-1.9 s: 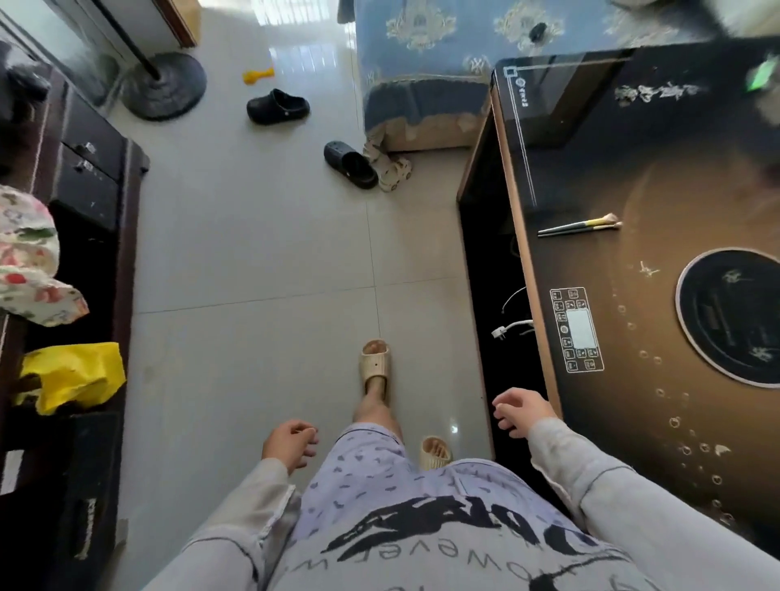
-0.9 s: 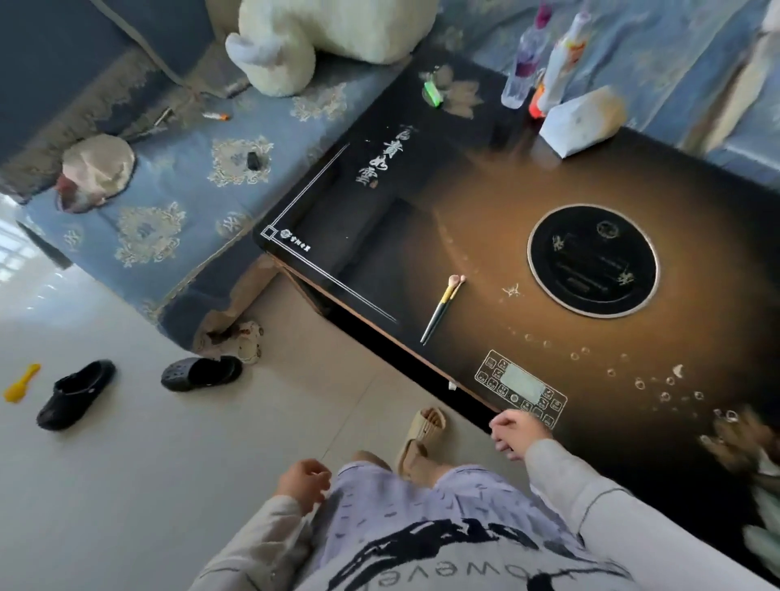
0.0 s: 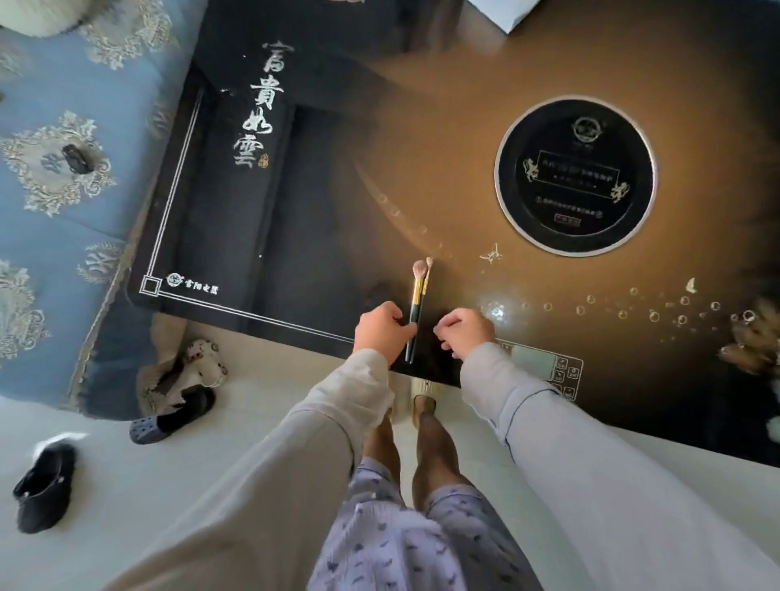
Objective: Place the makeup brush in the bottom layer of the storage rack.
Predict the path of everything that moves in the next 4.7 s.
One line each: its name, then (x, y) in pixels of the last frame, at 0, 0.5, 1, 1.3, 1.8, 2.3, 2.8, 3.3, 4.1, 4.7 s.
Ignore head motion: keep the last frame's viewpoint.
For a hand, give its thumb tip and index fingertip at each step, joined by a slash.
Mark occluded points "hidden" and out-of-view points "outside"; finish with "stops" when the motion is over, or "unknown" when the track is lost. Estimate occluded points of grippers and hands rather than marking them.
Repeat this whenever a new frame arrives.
thick makeup brush with gold ferrule and dark handle: (414, 310) (400, 306) (362, 359) (323, 393) (499, 412) (621, 505) (776, 559) outside outside outside
thin makeup brush with small head and dark handle: (420, 311) (424, 311) (463, 373) (525, 448) outside outside outside outside outside outside
left hand: (412, 321)/(401, 317) (398, 308)/(390, 308) (364, 362)/(361, 363) (324, 395)/(323, 393) (490, 413)/(500, 414) (619, 508)/(621, 504) (769, 558)/outside outside outside outside
right hand: (434, 328)/(431, 330) (423, 301)/(429, 303) (456, 372)/(458, 368) (518, 437)/(525, 444) outside outside outside outside outside outside

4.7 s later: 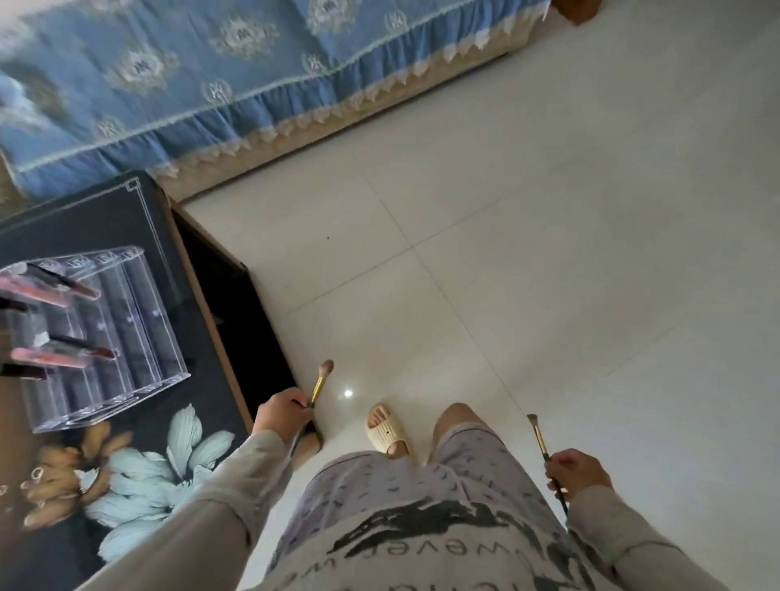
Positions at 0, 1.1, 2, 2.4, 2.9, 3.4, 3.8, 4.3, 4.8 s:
thick makeup brush with gold ferrule and dark handle: (310, 406) (301, 336) (229, 331) (220, 296) (188, 310) (227, 328) (229, 325) (204, 319) (151, 298)
thin makeup brush with small head and dark handle: (550, 467) (402, 183) (192, 163) (145, 165) (109, 225) (88, 302) (100, 304) (106, 303) (106, 303)
left hand: (308, 411)/(311, 409) (308, 340)/(305, 333) (245, 332)/(231, 326) (234, 295)/(217, 290) (197, 310)/(186, 306) (238, 327)/(222, 323) (239, 324)/(222, 320) (212, 317)/(203, 314) (146, 300)/(151, 303)
right hand: (547, 471)/(547, 469) (407, 192)/(403, 185) (200, 172)/(189, 165) (155, 174)/(143, 168) (117, 229)/(118, 232) (117, 278)/(103, 299) (127, 283)/(115, 301) (110, 264)/(107, 280) (130, 247)/(135, 257)

